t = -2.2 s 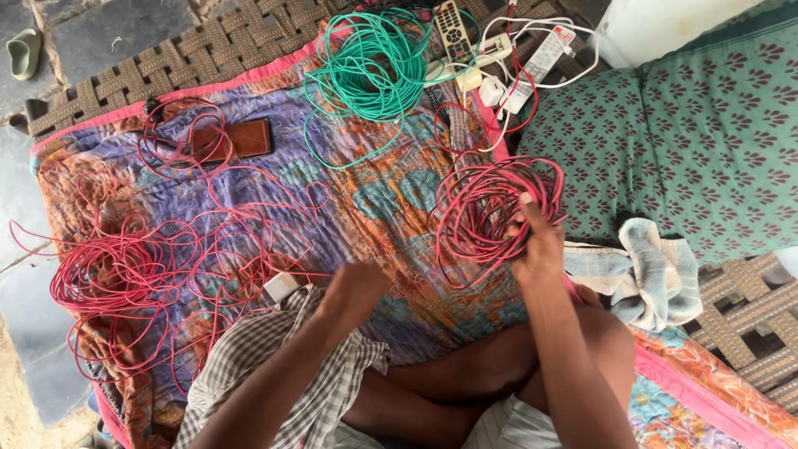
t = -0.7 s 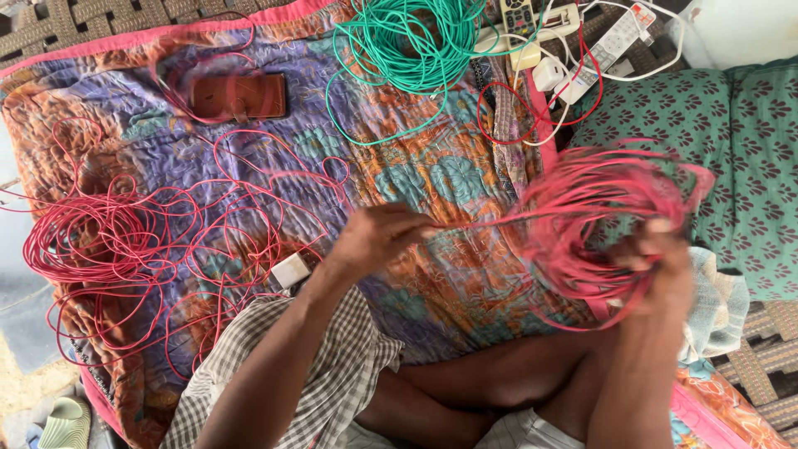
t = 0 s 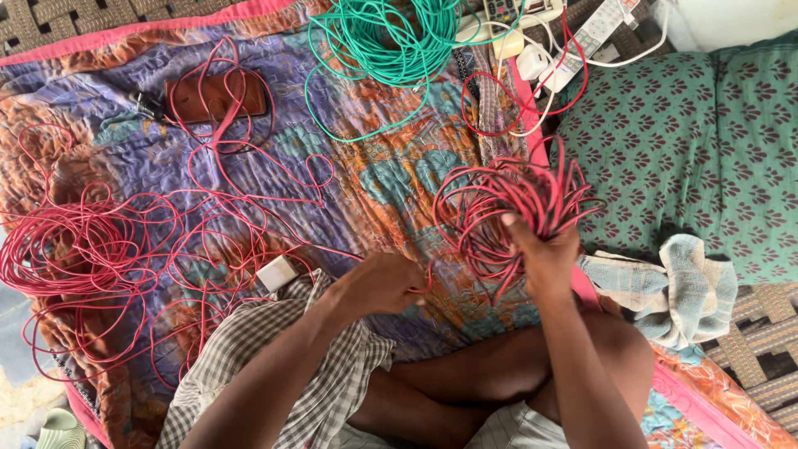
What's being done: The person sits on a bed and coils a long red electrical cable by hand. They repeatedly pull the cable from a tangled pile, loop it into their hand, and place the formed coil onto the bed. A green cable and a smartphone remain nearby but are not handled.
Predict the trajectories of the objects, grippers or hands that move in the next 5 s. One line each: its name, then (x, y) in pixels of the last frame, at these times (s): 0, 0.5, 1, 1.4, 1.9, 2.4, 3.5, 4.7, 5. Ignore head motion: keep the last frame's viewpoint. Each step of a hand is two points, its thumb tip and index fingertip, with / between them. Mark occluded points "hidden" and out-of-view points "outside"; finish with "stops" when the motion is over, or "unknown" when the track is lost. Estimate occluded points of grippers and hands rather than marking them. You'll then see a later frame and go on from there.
red and black cable coil: (514, 218) (461, 234) (459, 241) (558, 189) (511, 172) (463, 182) (597, 159) (443, 187) (430, 189)
left hand: (421, 297)/(411, 292) (459, 286)/(436, 260) (453, 287)/(436, 232) (368, 201)/(366, 192) (353, 210)/(353, 217) (445, 255)/(445, 249) (371, 176)/(370, 166) (449, 203)/(440, 197) (460, 208)/(449, 205)
right hand: (507, 221)/(518, 212) (449, 252)/(452, 248) (445, 263)/(445, 234) (587, 196)/(601, 188) (527, 174)/(544, 166) (450, 209)/(453, 215) (635, 186)/(650, 171) (433, 238)/(443, 200) (440, 230)/(446, 200)

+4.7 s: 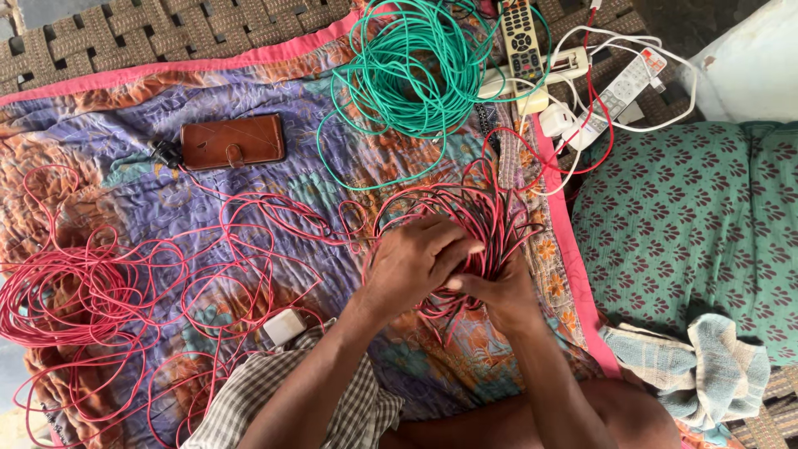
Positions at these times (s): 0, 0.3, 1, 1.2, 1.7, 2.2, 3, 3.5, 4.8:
red and black cable coil: (468, 231) (453, 231) (621, 229) (672, 229) (676, 203) (556, 214) (483, 231) (560, 226) (501, 224)
left hand: (476, 250)/(466, 243) (487, 256)/(474, 251) (427, 251)/(433, 237) (401, 219)/(412, 217) (390, 224)/(413, 222) (456, 260)/(427, 277) (478, 298)/(472, 279) (436, 250)/(458, 225) (472, 236)/(468, 232)
right hand: (453, 279)/(464, 241) (461, 271)/(467, 241) (693, 246)/(688, 251) (772, 257)/(756, 270) (724, 218)/(729, 224) (526, 237)/(546, 212) (464, 283)/(473, 235) (606, 233)/(607, 202) (455, 282)/(466, 252)

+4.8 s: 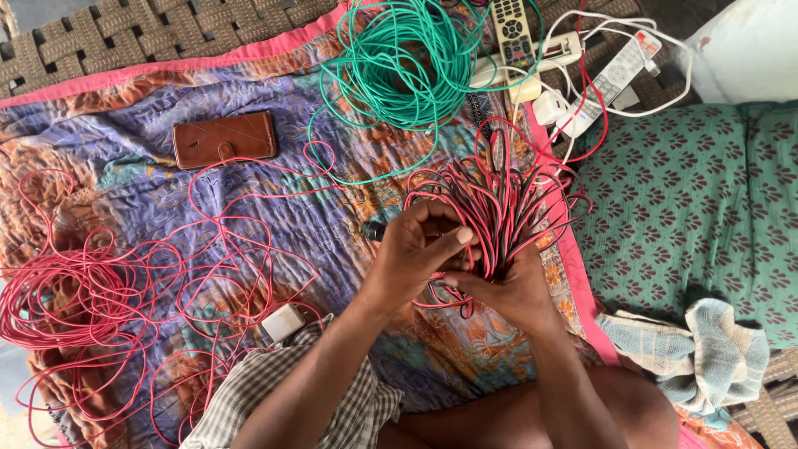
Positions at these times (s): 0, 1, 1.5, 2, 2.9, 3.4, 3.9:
red and black cable coil: (493, 218) (554, 3) (522, 15) stops
tangled thin red cable: (90, 299) (90, 299) (91, 283) outside (36, 349) (69, 337) (89, 310)
left hand: (465, 231)/(462, 227) (233, 175)/(211, 164) (242, 170)/(238, 181) (103, 199)/(122, 195) unknown
right hand: (450, 277)/(460, 247) (511, 71)/(519, 43) (474, 107)/(492, 69) (319, 272)/(329, 226) (358, 195)/(353, 141) (432, 226)/(411, 187) (475, 287)/(472, 257)

